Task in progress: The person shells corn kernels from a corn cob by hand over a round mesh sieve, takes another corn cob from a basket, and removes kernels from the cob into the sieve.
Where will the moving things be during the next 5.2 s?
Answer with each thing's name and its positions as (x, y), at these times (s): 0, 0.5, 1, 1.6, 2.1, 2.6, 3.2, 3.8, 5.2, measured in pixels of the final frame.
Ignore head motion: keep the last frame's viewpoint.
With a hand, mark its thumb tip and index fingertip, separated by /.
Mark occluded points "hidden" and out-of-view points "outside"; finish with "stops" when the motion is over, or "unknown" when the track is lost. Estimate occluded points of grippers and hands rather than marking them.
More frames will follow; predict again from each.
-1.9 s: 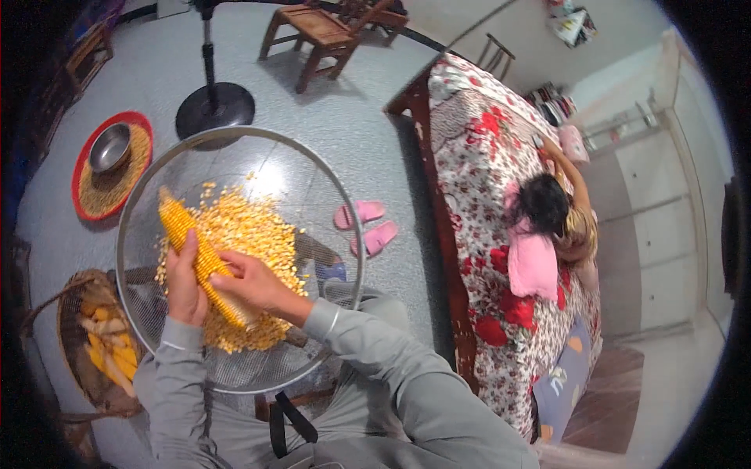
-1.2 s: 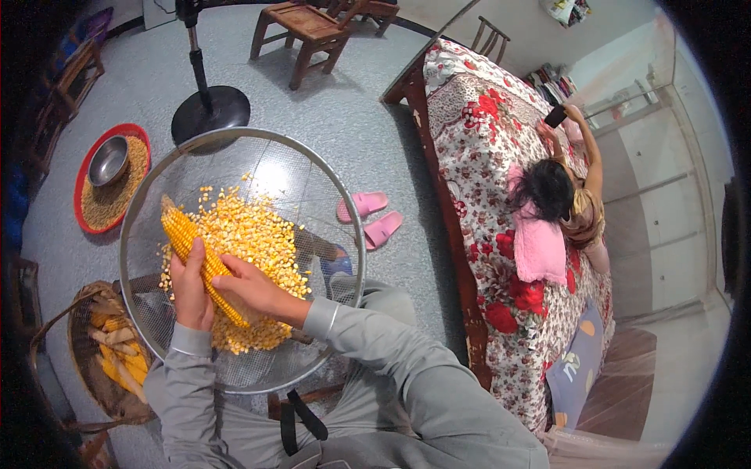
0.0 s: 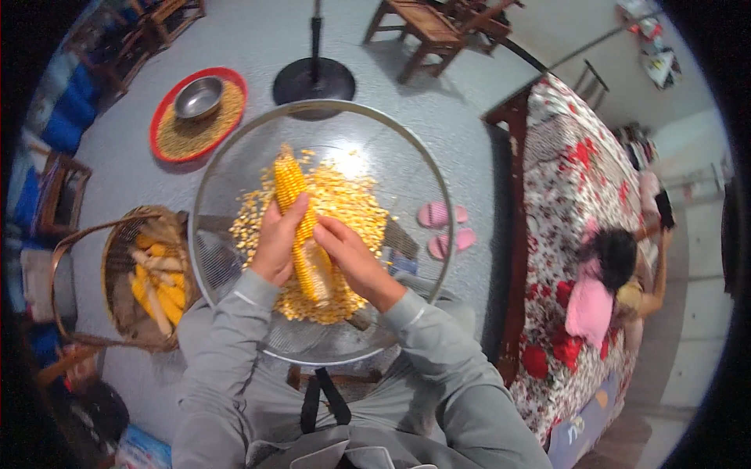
yellow corn cob: (302, 227) (338, 238) (347, 227) (333, 230) (329, 235) (338, 235) (342, 236) stops
left hand: (304, 196)/(307, 192) (329, 219)/(339, 208) (338, 240)/(343, 231) (325, 237)/(334, 232) (325, 237)/(330, 233) (348, 245)/(349, 236) (347, 239)/(351, 240) (348, 241)/(353, 239) (352, 244)/(345, 232)
right hand: (316, 231)/(309, 219) (345, 203)/(333, 197) (365, 190)/(346, 190) (345, 189)/(332, 191) (339, 192)/(327, 192) (351, 192)/(341, 195) (350, 196)/(343, 195) (354, 193)/(345, 195) (349, 198)/(351, 193)

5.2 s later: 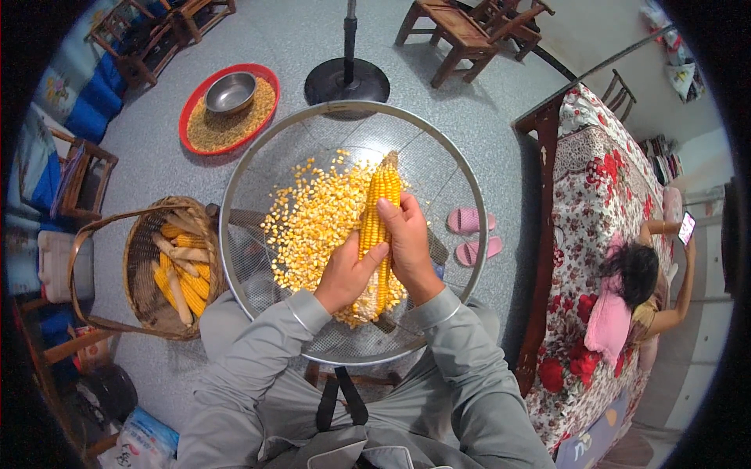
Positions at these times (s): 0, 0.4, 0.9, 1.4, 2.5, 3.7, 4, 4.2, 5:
yellow corn cob: (378, 238) (383, 239) (375, 208) stops
left hand: (383, 246)/(375, 234) (379, 246)/(383, 237) (383, 257)/(380, 230) (379, 253)/(380, 246) (384, 258)/(383, 249) (384, 258)/(382, 242) (386, 258)/(384, 248) (383, 259)/(381, 244) (383, 260)/(381, 251)
right hand: (383, 201)/(384, 196) (397, 195)/(393, 193) (375, 210)/(371, 197) (395, 208)/(375, 190) (386, 219)/(371, 188) (378, 218)/(368, 194) (380, 217)/(369, 193) (376, 223)/(368, 193) (379, 217)/(366, 196)

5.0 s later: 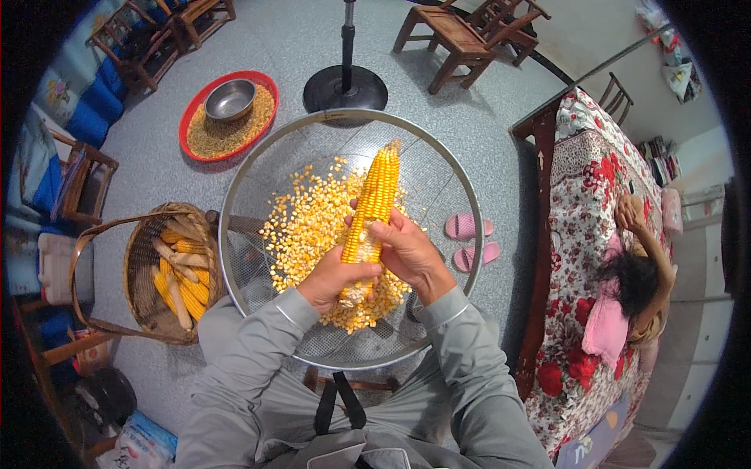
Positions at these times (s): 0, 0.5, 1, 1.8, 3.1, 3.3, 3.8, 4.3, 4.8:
right hand: (374, 224)/(362, 202) (375, 219)/(365, 202) (377, 221)/(363, 208) (383, 213)/(370, 204) (380, 218)/(366, 205) (378, 218)/(366, 205) (377, 214)/(365, 204) (386, 212)/(369, 202) (379, 215)/(370, 202)

